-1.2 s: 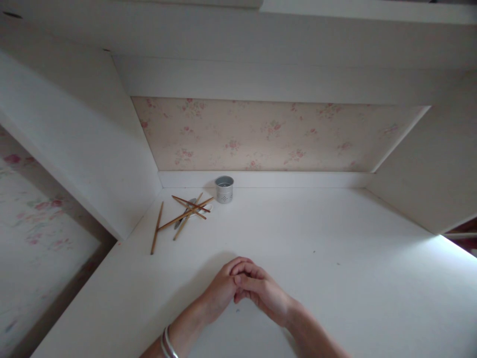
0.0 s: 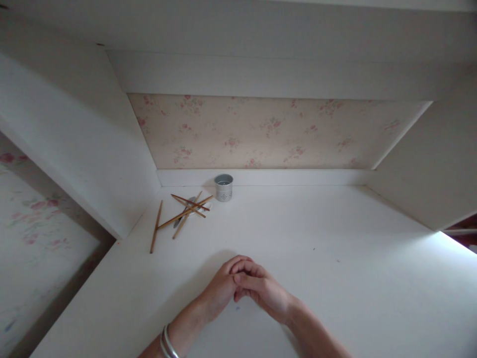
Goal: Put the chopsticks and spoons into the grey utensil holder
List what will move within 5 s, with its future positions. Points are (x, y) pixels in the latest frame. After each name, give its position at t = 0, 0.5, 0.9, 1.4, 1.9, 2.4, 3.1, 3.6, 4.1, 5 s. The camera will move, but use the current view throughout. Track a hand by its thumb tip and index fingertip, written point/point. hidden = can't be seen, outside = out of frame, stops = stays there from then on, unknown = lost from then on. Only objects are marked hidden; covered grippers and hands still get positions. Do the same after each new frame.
wooden chopstick: (191, 202) (191, 202) (191, 202) (191, 202) (191, 202) (191, 202) (191, 202) (191, 202) (193, 209) (190, 252)
wooden chopstick: (189, 207) (189, 207) (189, 207) (189, 207) (189, 207) (189, 207) (189, 207) (189, 207) (190, 213) (187, 264)
wooden chopstick: (187, 215) (187, 215) (187, 215) (187, 215) (187, 215) (187, 215) (187, 215) (187, 215) (184, 234) (176, 275)
wooden chopstick: (185, 212) (185, 212) (185, 212) (185, 212) (185, 212) (185, 212) (185, 212) hidden hidden (172, 279)
wooden chopstick: (157, 227) (157, 227) (157, 227) (157, 227) (157, 227) (157, 227) (157, 227) (160, 228) (163, 229) (149, 280)
left hand: (249, 277)/(255, 268) (249, 278)/(255, 269) (250, 277)/(255, 269) (249, 278)/(255, 270) (248, 279)/(255, 271) (248, 279)/(255, 271) (202, 219)/(202, 217) unknown
right hand: (235, 280)/(233, 278) (235, 280)/(234, 279) (235, 281)/(233, 279) (235, 281)/(234, 280) (235, 281)/(233, 278) (235, 280)/(233, 279) (239, 265)/(234, 267) (235, 267)/(232, 266) (235, 268)/(233, 267) (232, 262)/(232, 263)

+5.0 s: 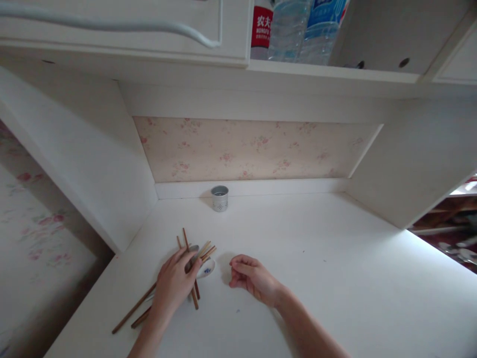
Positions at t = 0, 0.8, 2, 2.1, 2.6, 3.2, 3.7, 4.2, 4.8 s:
grey utensil holder: (220, 198) (221, 199) (239, 254) stops
wooden chopstick: (191, 261) (191, 263) (191, 263) (191, 263) (191, 263) (191, 263) (192, 263) (207, 234) (240, 226)
metal spoon: (186, 256) (179, 269) stops
left hand: (199, 259)/(197, 253) (244, 340)/(243, 342) (259, 322)/(260, 331) (266, 324)/(267, 332) (266, 321)/(266, 331) (201, 263)/(199, 274) (198, 248)/(187, 263) (207, 224)/(204, 237) (241, 224)/(240, 226)
right hand: (232, 264)/(231, 267) (222, 202)/(223, 201) (251, 270)/(243, 257) (255, 265)/(250, 256) (254, 258)/(252, 256) (255, 254)/(253, 251) stops

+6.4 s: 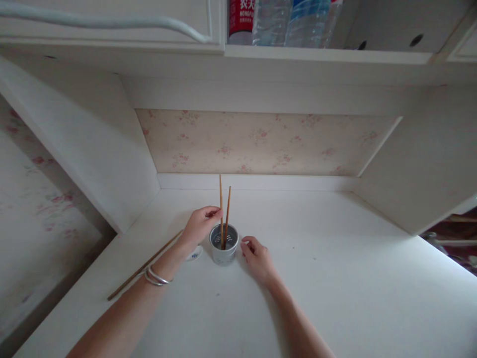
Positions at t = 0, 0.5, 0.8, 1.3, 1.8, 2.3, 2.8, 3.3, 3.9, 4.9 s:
grey utensil holder: (224, 244) (224, 244) (224, 243) (234, 245) stops
wooden chopstick: (221, 212) (227, 217) (234, 220) stops
wooden chopstick: (166, 267) (166, 267) (166, 267) (166, 267) (166, 267) (164, 268) (150, 272) (257, 202) (242, 218) (241, 222)
left hand: (225, 210)/(224, 211) (228, 222)/(228, 221) (226, 240)/(219, 219) (239, 262)/(229, 231) (240, 266)/(230, 234) (240, 268)/(230, 234) (237, 265)/(229, 235) unknown
right hand: (243, 242)/(241, 242) (244, 242)/(241, 243) (245, 240)/(241, 244) (264, 234)/(261, 237) (162, 270)/(168, 270) (172, 262)/(172, 265) (157, 259)/(149, 253) (246, 213)/(267, 195) (238, 222)/(239, 224) (232, 255)/(235, 228)

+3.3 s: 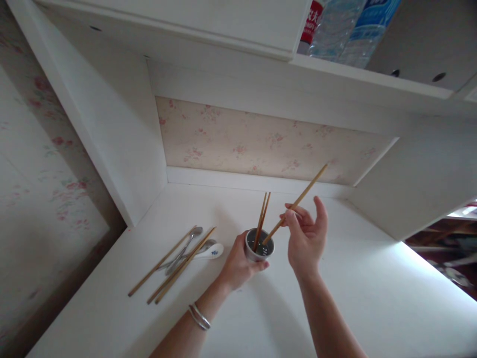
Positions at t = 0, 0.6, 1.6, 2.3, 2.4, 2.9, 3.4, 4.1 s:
wooden chopstick: (295, 204) (266, 218) (264, 221) stops
wooden chopstick: (185, 266) (185, 266) (185, 266) (185, 266) (188, 257) (189, 262) (235, 205) (256, 219)
right hand: (288, 214)/(307, 199) (267, 222)/(264, 223) (264, 253)/(259, 227) (265, 253)/(257, 233) (266, 252)/(258, 233) (266, 251)/(258, 232) (266, 252)/(259, 232) (267, 252)/(258, 228)

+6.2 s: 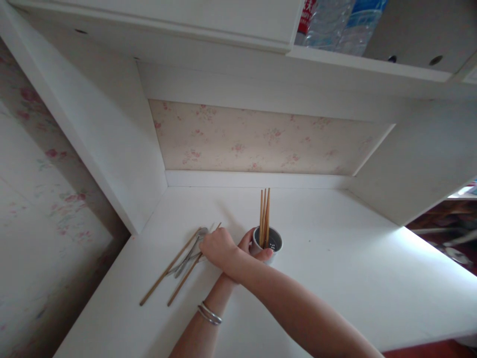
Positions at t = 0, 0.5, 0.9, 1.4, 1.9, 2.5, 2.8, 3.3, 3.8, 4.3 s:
wooden chopstick: (197, 261) (263, 212) (296, 207) (273, 217) (281, 218) stops
wooden chopstick: (171, 266) (171, 266) (171, 266) (171, 266) (171, 266) (171, 266) (174, 262) (211, 202) (261, 205) (257, 207)
right hand: (207, 246)/(208, 251) (264, 215)/(258, 205) (296, 201)/(305, 191) (272, 216)/(266, 217) (274, 234)/(266, 225) stops

